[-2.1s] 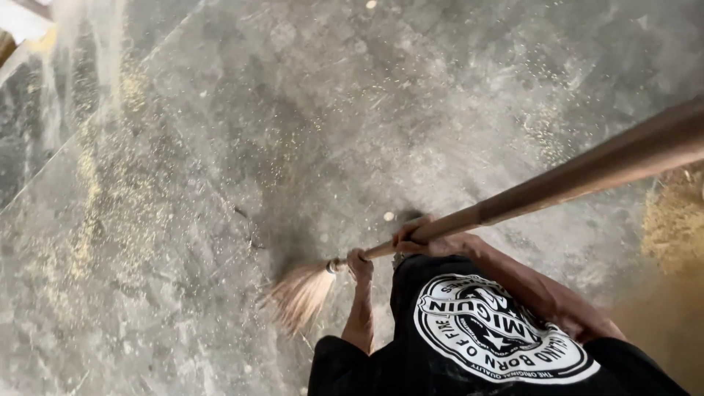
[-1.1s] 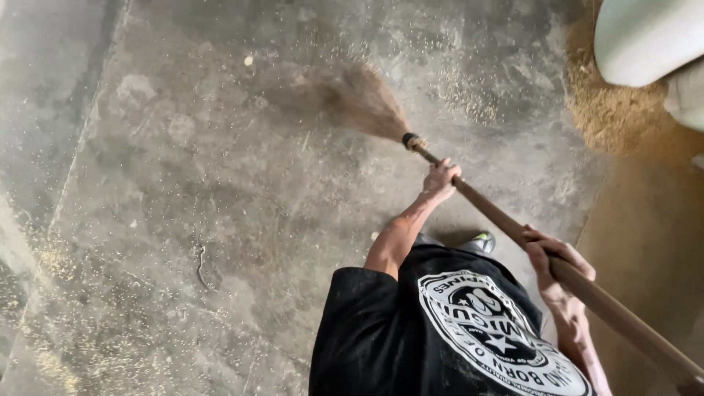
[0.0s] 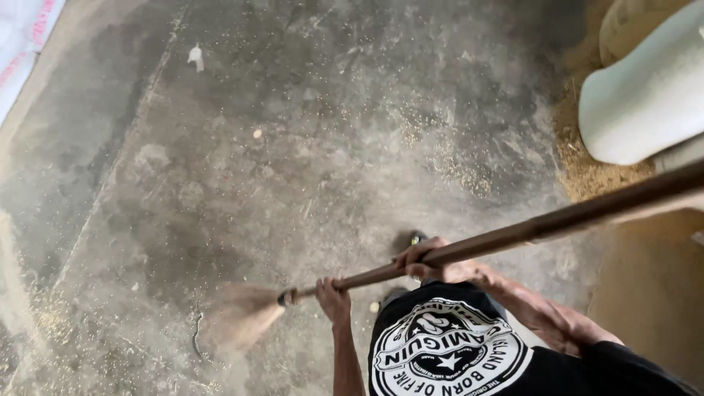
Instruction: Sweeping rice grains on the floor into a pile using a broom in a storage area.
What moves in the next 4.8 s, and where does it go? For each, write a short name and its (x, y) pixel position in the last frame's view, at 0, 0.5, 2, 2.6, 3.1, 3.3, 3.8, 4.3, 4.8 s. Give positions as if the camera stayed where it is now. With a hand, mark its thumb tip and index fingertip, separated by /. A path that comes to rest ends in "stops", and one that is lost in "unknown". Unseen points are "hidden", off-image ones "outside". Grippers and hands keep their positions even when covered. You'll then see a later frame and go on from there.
long-handled stick broom: (401, 268) (379, 251) (429, 210) (382, 199) (305, 226) (305, 237) (300, 204) (318, 144) (374, 120)
left hand: (345, 276)/(335, 280) (349, 311)/(345, 309) (434, 201)/(436, 197) (375, 190)/(374, 177) (286, 235)/(276, 233) (288, 259)/(283, 256) (283, 223)/(278, 224) (307, 147)/(302, 146) (377, 127)/(379, 121)
right hand: (411, 271)/(409, 270) (356, 283)/(353, 281) (444, 251)/(445, 255) (437, 247)/(435, 251) (319, 215)/(319, 216) (294, 223)/(293, 224) (273, 189)/(276, 191) (303, 125)/(304, 126) (369, 96)/(371, 99)

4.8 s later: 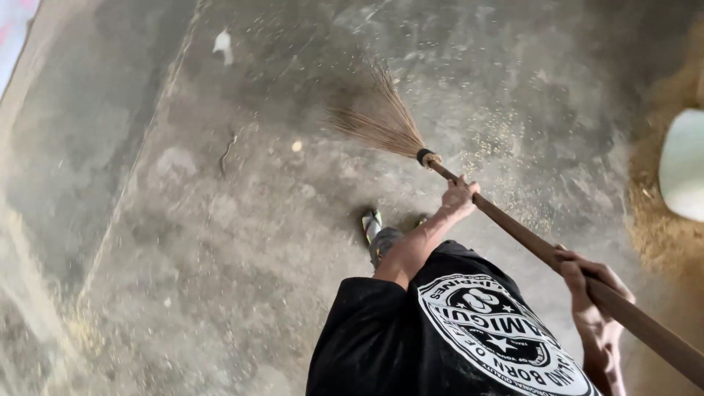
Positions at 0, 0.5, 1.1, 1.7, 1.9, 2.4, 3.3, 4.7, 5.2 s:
long-handled stick broom: (503, 221) (542, 261) (447, 213) (344, 225) (346, 226) (372, 198) (486, 208) (300, 225) (323, 182)
left hand: (474, 194)/(476, 186) (524, 233)/(534, 227) (418, 172)/(419, 167) (301, 230)/(298, 229) (310, 229)/(306, 225) (348, 180)/(341, 178) (477, 178)/(489, 170) (280, 231)/(276, 232) (296, 186)/(292, 182)
right hand: (565, 265)/(562, 264) (588, 358)/(580, 364) (495, 265)/(492, 264) (342, 224)/(344, 224) (332, 230)/(334, 228) (374, 210)/(372, 209) (488, 260)/(489, 259) (284, 224)/(284, 224) (316, 179)/(315, 180)

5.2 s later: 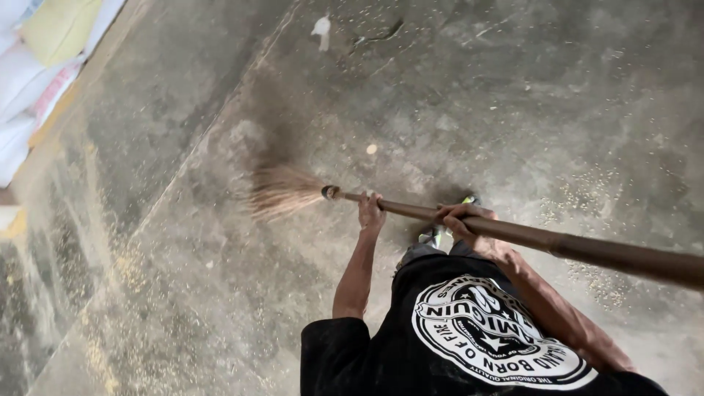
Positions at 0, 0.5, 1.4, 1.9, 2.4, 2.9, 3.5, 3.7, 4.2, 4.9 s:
long-handled stick broom: (427, 213) (533, 177) (663, 169) (531, 137) (441, 164) (426, 130) (475, 94) (506, 97) (549, 147) (568, 183)
left hand: (383, 201)/(380, 196) (496, 146)/(500, 142) (603, 137)/(616, 129) (459, 127)/(460, 118) (379, 184)/(378, 181) (379, 148)/(379, 144) (442, 94)/(444, 88) (478, 93)/(483, 87) (540, 141)/(550, 135) (559, 173)/(574, 170)
right hand: (447, 223)/(444, 222) (582, 200)/(578, 200) outside (614, 134)/(608, 135) (453, 144)/(451, 147) (443, 99)/(441, 103) (506, 71)/(504, 72) (541, 81)/(540, 82) (574, 132)/(571, 135) (579, 235)/(565, 240)

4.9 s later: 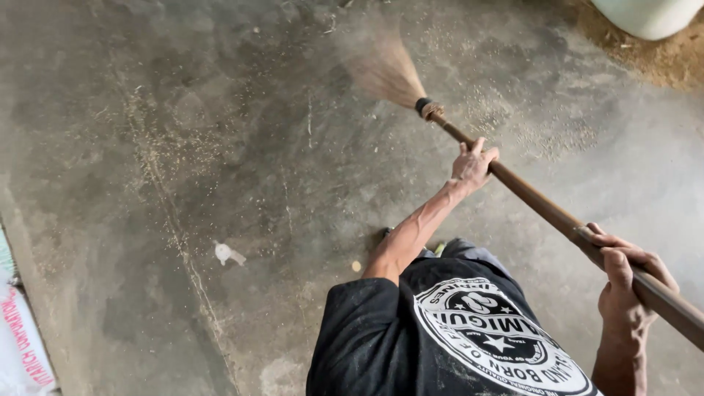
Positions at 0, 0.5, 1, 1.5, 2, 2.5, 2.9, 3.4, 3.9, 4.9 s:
long-handled stick broom: (523, 190) (404, 244) (355, 325) (338, 329) (326, 285) (339, 258) (355, 258) (281, 255) (215, 302) (244, 270)
left hand: (490, 168)/(495, 158) (361, 236)/(357, 228) (328, 331)/(325, 330) (315, 320)/(309, 321) (306, 253)/(303, 251) (342, 213)/(337, 204) (366, 210)/(369, 206) (280, 223)/(280, 217) (206, 295)/(197, 297) (246, 263)/(237, 264)
right hand: (616, 254)/(612, 262) (468, 251)/(465, 255) (360, 343)/(358, 343) (338, 360)/(336, 358) (322, 326)/(323, 324) (314, 298)/(317, 296) (329, 317)/(337, 315) (270, 303)/(274, 297) (202, 322)/(199, 319) (226, 287)/(224, 287)

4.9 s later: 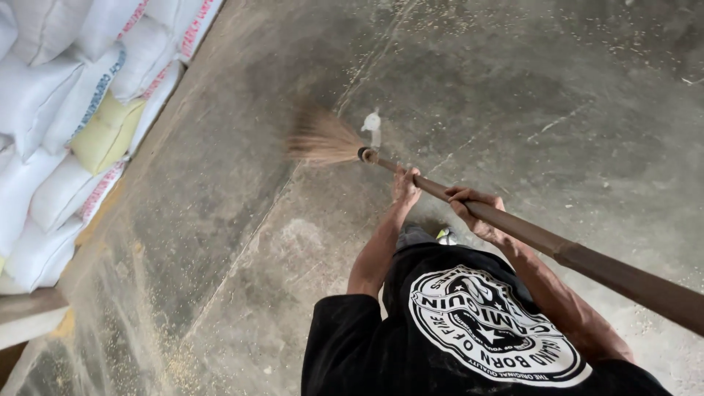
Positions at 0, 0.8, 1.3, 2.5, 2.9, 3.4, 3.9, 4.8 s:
long-handled stick broom: (442, 194) (590, 229) (675, 303) (416, 105) (343, 80) (327, 79) (402, 77) (548, 223)
left hand: (423, 179)/(418, 173) (576, 206)/(586, 201) (660, 300)/(670, 298) (407, 105)/(408, 104) (319, 85)/(318, 79) (310, 81)/(301, 77) (379, 71)/(371, 65) (544, 226)/(550, 229)
right hand: (454, 204)/(451, 201) (612, 254)/(614, 252) outside/(692, 386) (429, 84)/(428, 84) (333, 55)/(333, 55) (326, 56)/(325, 58) (438, 67)/(435, 65) (526, 278)/(522, 270)

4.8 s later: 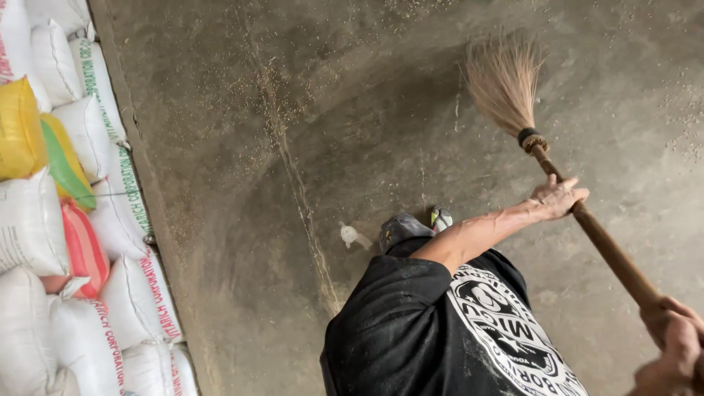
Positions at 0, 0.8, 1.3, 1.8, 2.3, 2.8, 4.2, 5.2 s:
long-handled stick broom: (586, 220) (424, 185) (322, 207) (329, 187) (434, 204) (491, 244) (340, 130) (438, 75)
left hand: (571, 204)/(577, 202) (404, 171)/(405, 168) (308, 196)/(301, 197) (328, 166)/(319, 168) (451, 175)/(450, 169) (512, 224)/(519, 225) (318, 130)/(313, 130) (439, 62)/(430, 57)
right hand: (665, 324)/(649, 314) (441, 196)/(440, 192) (333, 213)/(329, 212) (358, 209)/(359, 209) (435, 288)/(437, 286) (480, 323)/(480, 321) (340, 117)/(337, 115) (466, 93)/(464, 93)

